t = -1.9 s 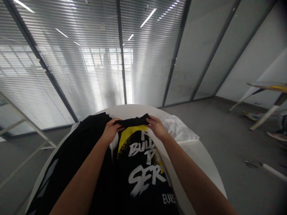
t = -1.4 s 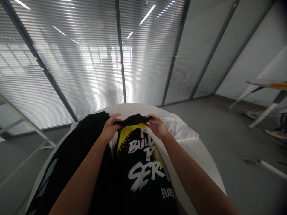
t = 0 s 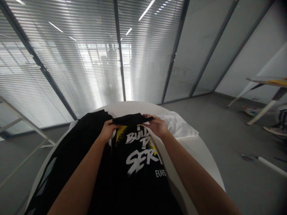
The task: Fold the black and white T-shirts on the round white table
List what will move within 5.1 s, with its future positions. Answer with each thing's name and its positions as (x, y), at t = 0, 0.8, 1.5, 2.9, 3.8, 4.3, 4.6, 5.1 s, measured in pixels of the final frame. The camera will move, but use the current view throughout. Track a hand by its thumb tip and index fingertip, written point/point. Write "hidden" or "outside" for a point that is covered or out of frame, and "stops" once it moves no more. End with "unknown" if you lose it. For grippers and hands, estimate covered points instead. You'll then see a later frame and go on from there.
black T-shirt with yellow and white print: (142, 166) (141, 168) (140, 165) (138, 161) (138, 160) (137, 159) (137, 158) (137, 156)
left hand: (120, 126)/(120, 124) (121, 127)/(119, 126) (122, 132)/(116, 132) (121, 125)/(118, 125) (119, 120)/(116, 117) (120, 119)/(119, 116) (120, 118)/(120, 116) (118, 116)/(118, 114)
right hand: (152, 121)/(149, 118) (142, 126)/(144, 123) (138, 147)/(136, 147) (144, 120)/(144, 120) (143, 117)/(144, 118) (143, 119)/(142, 118) (144, 116)/(142, 114) (145, 114)/(142, 112)

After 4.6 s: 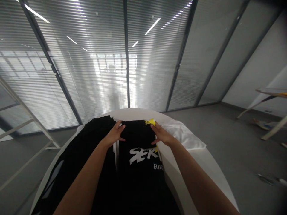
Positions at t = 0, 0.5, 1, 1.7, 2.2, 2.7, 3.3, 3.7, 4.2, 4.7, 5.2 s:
black T-shirt with yellow and white print: (142, 167) (142, 165) (142, 166) (143, 177) (143, 176) (142, 176) (143, 176) (143, 167) (143, 165) (142, 161) (140, 147)
left hand: (126, 125)/(126, 123) (125, 123)/(124, 121) (123, 125)/(123, 123) (120, 139)/(122, 141) (128, 132)/(128, 131) (136, 139)/(133, 134) (125, 141)/(126, 140) (126, 134)/(126, 134) (126, 135)/(121, 139) (129, 134)/(127, 132) (128, 126)/(127, 124)
right hand: (150, 124)/(148, 122) (151, 123)/(148, 120) (152, 124)/(149, 121) (158, 138)/(152, 138) (148, 131)/(146, 129) (140, 139)/(140, 132) (149, 140)/(145, 136) (149, 133)/(148, 131) (150, 134)/(152, 135) (149, 130)/(151, 129) (151, 122)/(153, 122)

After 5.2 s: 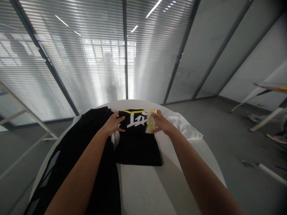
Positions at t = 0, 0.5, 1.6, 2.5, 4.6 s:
black T-shirt with yellow and white print: (138, 138) (137, 138) (138, 139) (140, 144) hidden
left hand: (127, 117)/(125, 115) (125, 118)/(122, 114) (129, 122)/(130, 119) (137, 131)/(136, 127) (108, 139)/(106, 133)
right hand: (151, 113)/(152, 113) (150, 119)/(148, 116) (146, 123)/(142, 120) (143, 137)/(146, 132) unknown

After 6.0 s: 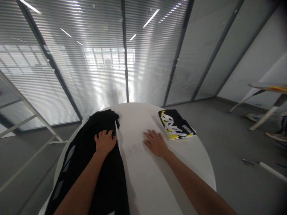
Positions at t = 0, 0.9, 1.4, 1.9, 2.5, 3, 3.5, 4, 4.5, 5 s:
black Nike T-shirt: (91, 161) (91, 161) (91, 161) (92, 161) (92, 161) (92, 163) (93, 161) (94, 163) (94, 162) (100, 160)
left hand: (113, 136)/(111, 131) (101, 135)/(101, 135) (98, 133)/(95, 133) (104, 132)/(104, 131) (121, 139)/(121, 139) (112, 136)/(113, 133) (122, 139)/(121, 129) (129, 142)/(133, 136) (120, 141)/(122, 139) (104, 137)/(104, 131)

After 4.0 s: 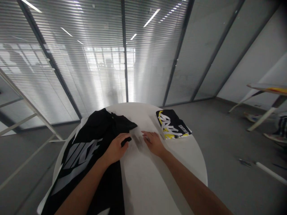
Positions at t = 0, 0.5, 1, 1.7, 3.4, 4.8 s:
black Nike T-shirt: (91, 160) (91, 160) (97, 158) (116, 159) (129, 151) (131, 156)
left hand: (126, 141)/(130, 135) (117, 140)/(119, 138) (101, 135)/(102, 130) (108, 125)/(109, 131) (97, 123)/(91, 120) unknown
right hand: (144, 138)/(141, 133) (127, 137)/(129, 129) (135, 124)/(132, 120) (152, 127)/(153, 126) (163, 115)/(164, 110) (141, 137)/(139, 135)

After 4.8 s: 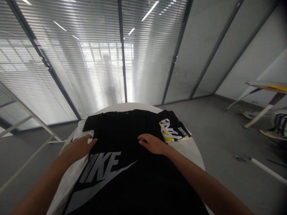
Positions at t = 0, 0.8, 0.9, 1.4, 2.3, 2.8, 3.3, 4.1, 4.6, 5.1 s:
black Nike T-shirt: (130, 163) (128, 164) (129, 162) (129, 162) (132, 160) (131, 159) stops
right hand: (141, 143)/(138, 140) (131, 136)/(134, 134) (128, 131)/(130, 126) (127, 132)/(129, 126) (128, 132)/(130, 126) (128, 132)/(129, 126) (127, 132)/(129, 127) (128, 132)/(129, 126) (138, 122)/(136, 120) (163, 118)/(163, 113)

